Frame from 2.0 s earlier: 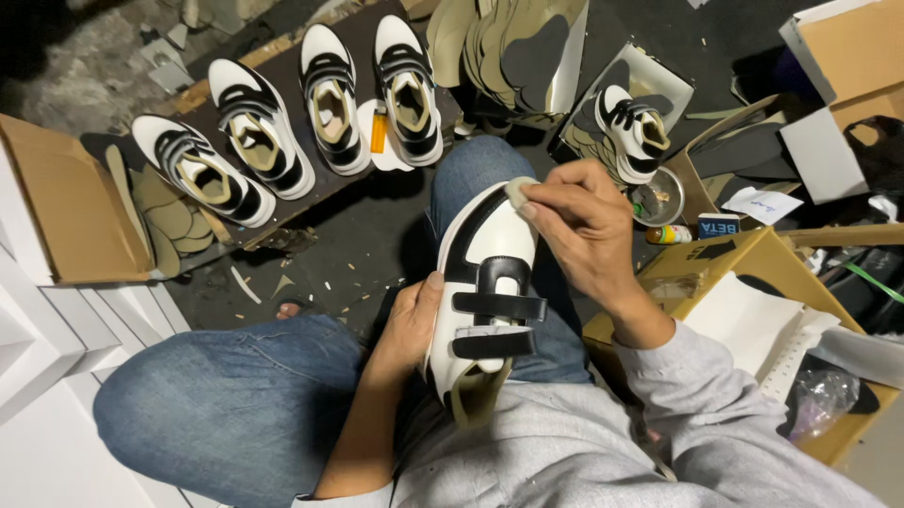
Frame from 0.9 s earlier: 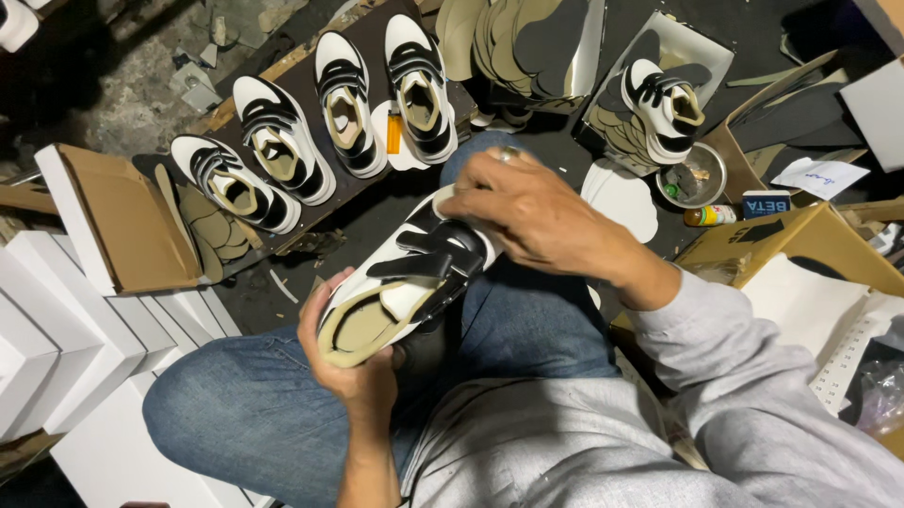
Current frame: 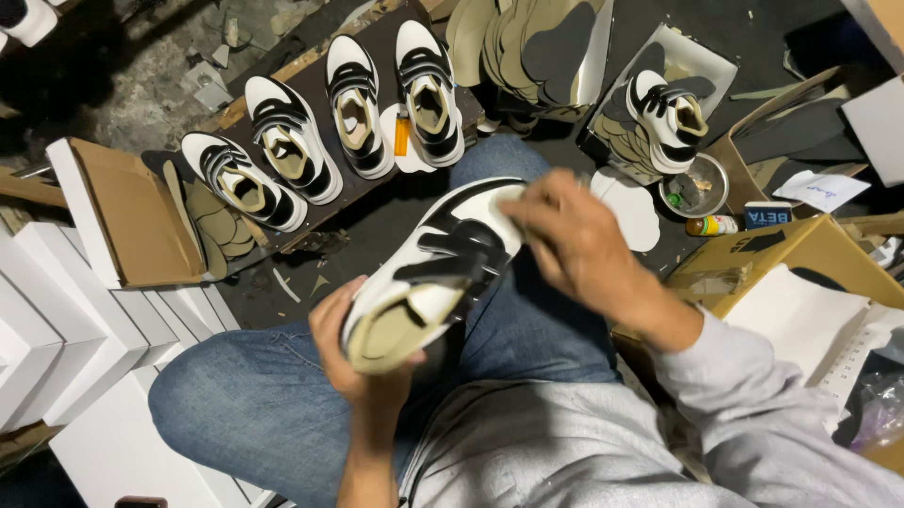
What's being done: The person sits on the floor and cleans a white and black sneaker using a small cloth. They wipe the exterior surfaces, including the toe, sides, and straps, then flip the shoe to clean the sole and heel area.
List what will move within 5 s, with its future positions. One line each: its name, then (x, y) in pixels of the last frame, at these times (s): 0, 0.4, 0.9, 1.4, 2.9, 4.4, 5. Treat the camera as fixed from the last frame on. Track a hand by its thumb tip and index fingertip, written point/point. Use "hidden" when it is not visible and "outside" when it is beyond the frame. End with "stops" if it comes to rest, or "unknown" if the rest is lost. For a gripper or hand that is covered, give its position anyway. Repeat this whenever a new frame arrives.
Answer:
white and black strap sneaker: (435, 271) (434, 261) (435, 255) (443, 261) (439, 260) (447, 248) (449, 248)
small beige cleaning cloth: (508, 202) (523, 190) (507, 221) (493, 240) (515, 198) (475, 258) (475, 255)
left hand: (439, 356)/(348, 303) (404, 353)/(346, 293) (391, 323)/(340, 294) (411, 341)/(360, 302) (419, 338)/(365, 294) (395, 332)/(370, 292) (402, 327)/(370, 294)
right hand: (522, 225)/(502, 220) (540, 202)/(527, 186) (533, 237)/(517, 215) (516, 254)/(495, 239) (532, 215)/(513, 217) (498, 272)/(483, 266) (501, 262)/(481, 260)

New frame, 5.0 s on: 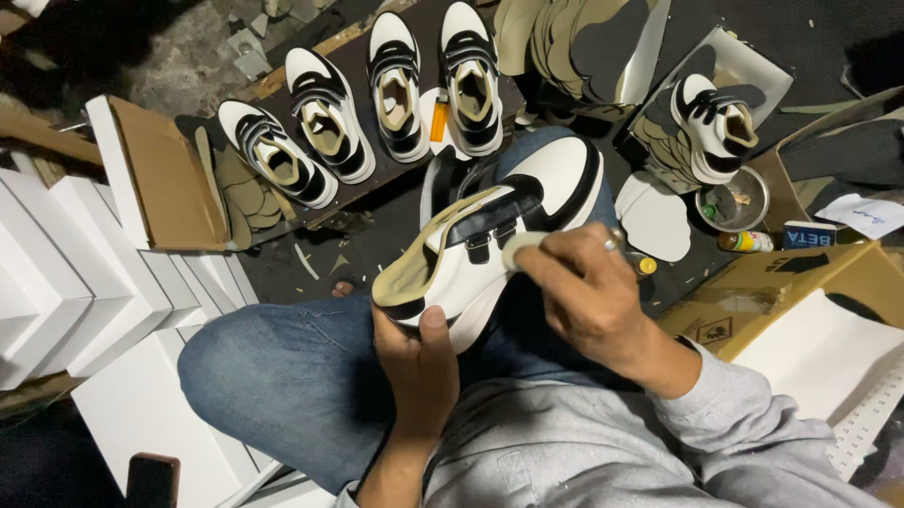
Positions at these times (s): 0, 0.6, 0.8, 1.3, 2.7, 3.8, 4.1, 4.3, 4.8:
white and black strap sneaker: (489, 240) (489, 236) (490, 234) (496, 232) (562, 217) (569, 215) (563, 217) stops
small beige cleaning cloth: (520, 250) (505, 268) (513, 262) (495, 282) (553, 263) (534, 285) (553, 286) (523, 303) (564, 244)
left hand: (436, 315)/(403, 279) (433, 316)/(404, 279) (436, 320)/(413, 284) (442, 319)/(414, 285) (511, 269)/(513, 268) (498, 271)/(524, 258) (502, 266)/(528, 256) (501, 265)/(528, 255) (499, 275)/(525, 265)
right hand: (547, 259)/(526, 256) (528, 288)/(505, 283) (512, 287)/(512, 279) (504, 302)/(490, 298) (572, 283)/(551, 273) (543, 319)/(513, 303) (569, 312)/(543, 306) (537, 329)/(513, 325) (584, 262)/(556, 259)

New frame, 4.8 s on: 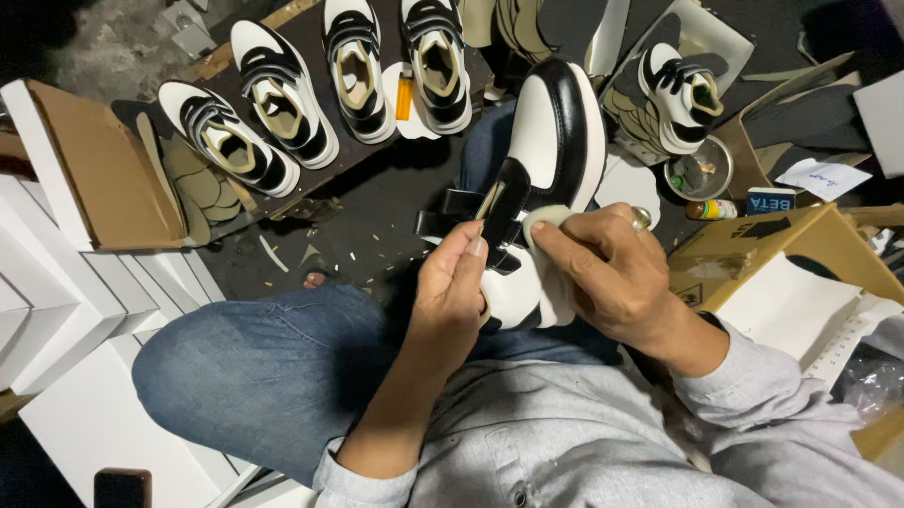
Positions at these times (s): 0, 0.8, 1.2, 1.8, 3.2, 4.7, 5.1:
white and black strap sneaker: (538, 198) (538, 202) (536, 200) (537, 199) (520, 261) (504, 240) (519, 231)
small beige cleaning cloth: (542, 223) (542, 259) (566, 235) (560, 221) (563, 209) (472, 258) (496, 242)
left hand: (476, 258)/(503, 246) (482, 264)/(510, 252) (474, 262)/(503, 250) (514, 258)/(511, 239) (551, 351)/(565, 338) (496, 293)/(510, 276) (512, 286)/(531, 280)
right hand: (563, 241)/(535, 238) (553, 284)/(529, 280) (588, 253)/(568, 251) (570, 243)/(551, 242) (570, 238)/(550, 226) (504, 303)/(475, 279) (523, 295)/(492, 267)

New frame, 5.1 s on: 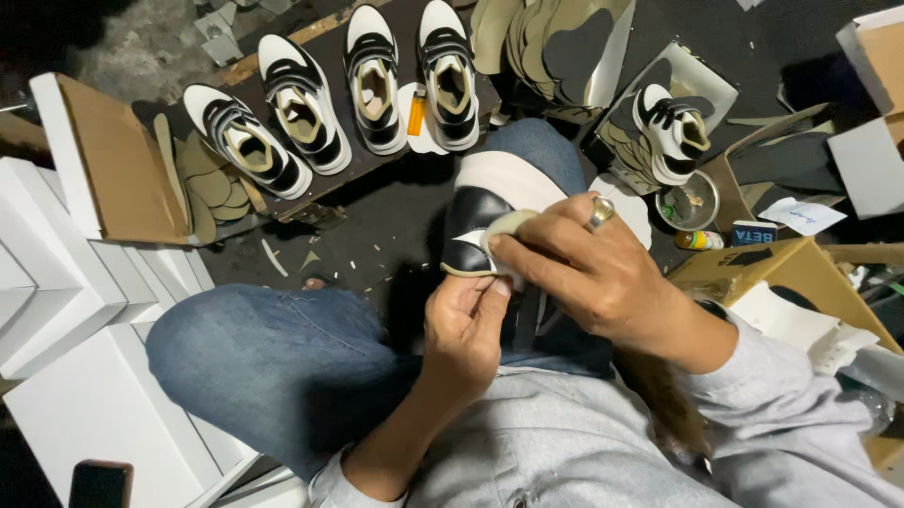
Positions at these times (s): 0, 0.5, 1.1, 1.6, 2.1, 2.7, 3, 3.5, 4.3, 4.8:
white and black strap sneaker: (523, 229) (531, 236) (539, 239) (521, 240) (527, 237) (524, 233) (517, 234) (507, 231) (507, 230) (517, 231)
small beige cleaning cloth: (504, 231) (489, 241) (502, 212) (598, 259) (557, 243) (512, 241) (512, 240) (518, 251) (518, 247) (516, 263)
left hand: (514, 279)/(532, 275) (511, 309)/(517, 321) (533, 305)/(546, 287) (488, 279)/(494, 256) (475, 275)/(504, 295) (478, 264)/(502, 303) (479, 272)/(495, 312) (465, 263)/(491, 293) (465, 264)/(500, 269) (476, 268)/(489, 306)
right hand: (528, 279)/(499, 256) (522, 282)/(489, 253) (529, 219)/(500, 204) (624, 280)/(590, 268) (562, 259)/(555, 259) (544, 280)/(508, 262) (546, 276)/(510, 257) (543, 290)/(508, 270) (548, 272)/(518, 256) (542, 285)/(513, 275)

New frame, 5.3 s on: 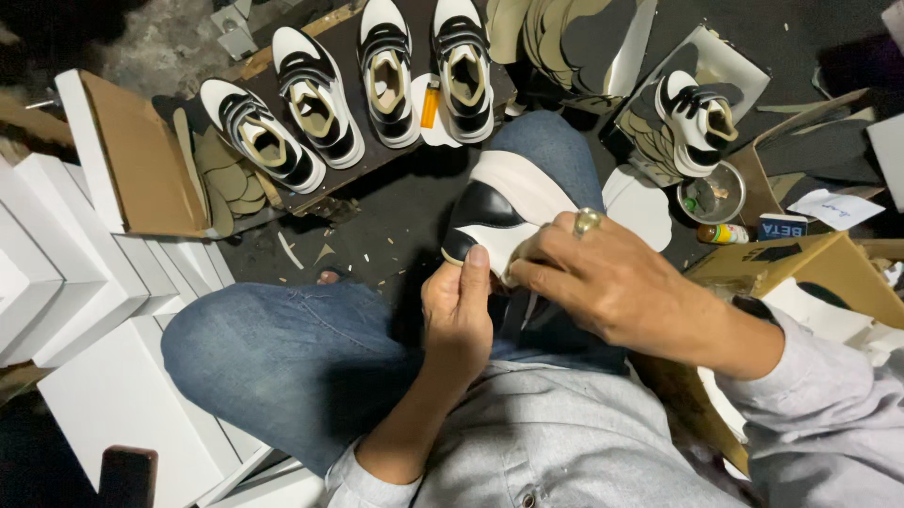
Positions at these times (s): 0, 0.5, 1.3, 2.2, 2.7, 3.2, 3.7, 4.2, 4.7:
white and black strap sneaker: (523, 229) (528, 225) (517, 205) (484, 215) (486, 216) (488, 222) (515, 241) (525, 245) (523, 247)
small beige cleaning cloth: (517, 262) (557, 188) (501, 220) (559, 218) (557, 217) (551, 264) (573, 256) (610, 242) (593, 279)
left hand: (476, 261)/(482, 306) (474, 240)/(505, 258) (453, 244)/(482, 246) (553, 281)/(524, 291) (538, 291)/(514, 291) (561, 311)/(519, 325) (588, 361)/(548, 355) (577, 353)/(530, 369) (581, 350)/(537, 363)
right hand: (543, 277)/(515, 274) (574, 196)/(568, 178) (523, 222)/(512, 205) (563, 210)/(548, 203) (573, 224)/(561, 215) (550, 278)/(532, 273) (575, 262)/(565, 247) (617, 244)/(618, 233) (625, 301)/(593, 280)

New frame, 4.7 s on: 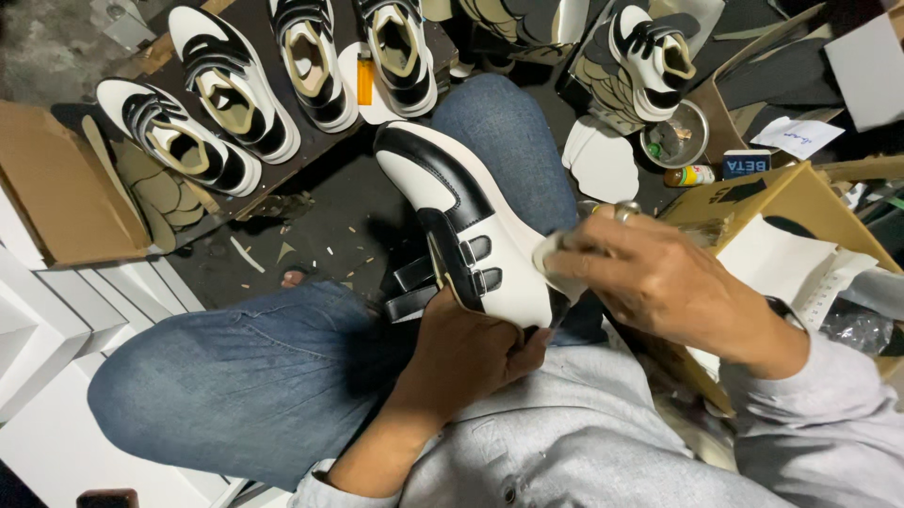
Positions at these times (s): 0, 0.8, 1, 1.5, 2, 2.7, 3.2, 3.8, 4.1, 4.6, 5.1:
white and black strap sneaker: (477, 233) (469, 227) (470, 224) (471, 222) (474, 223) (468, 226) (473, 237) (489, 263) (494, 257) (512, 226) (506, 238)
small beige cleaning cloth: (554, 260) (538, 257) (523, 235) (527, 244) (524, 239) (487, 201) (617, 276) (511, 258) (503, 336) (545, 213) (556, 286)
left hand: (549, 336)/(506, 352) (533, 330)/(500, 340) (533, 333)/(493, 351) (532, 333)/(494, 348) (533, 331)/(497, 349) (530, 343)/(491, 357) (534, 334)/(495, 331) (467, 226)/(479, 236) (473, 216)/(484, 219) (453, 226)/(463, 188) (479, 243)/(490, 243)
right hand: (589, 278)/(552, 262) (568, 281)/(530, 274) (538, 263)/(516, 254) (556, 257)/(519, 260) (540, 271)/(519, 252) (486, 201)/(478, 202) (638, 289)/(618, 271) (523, 284)/(508, 277) (516, 358)/(494, 345) (548, 236)/(547, 218) (569, 301)/(559, 281)

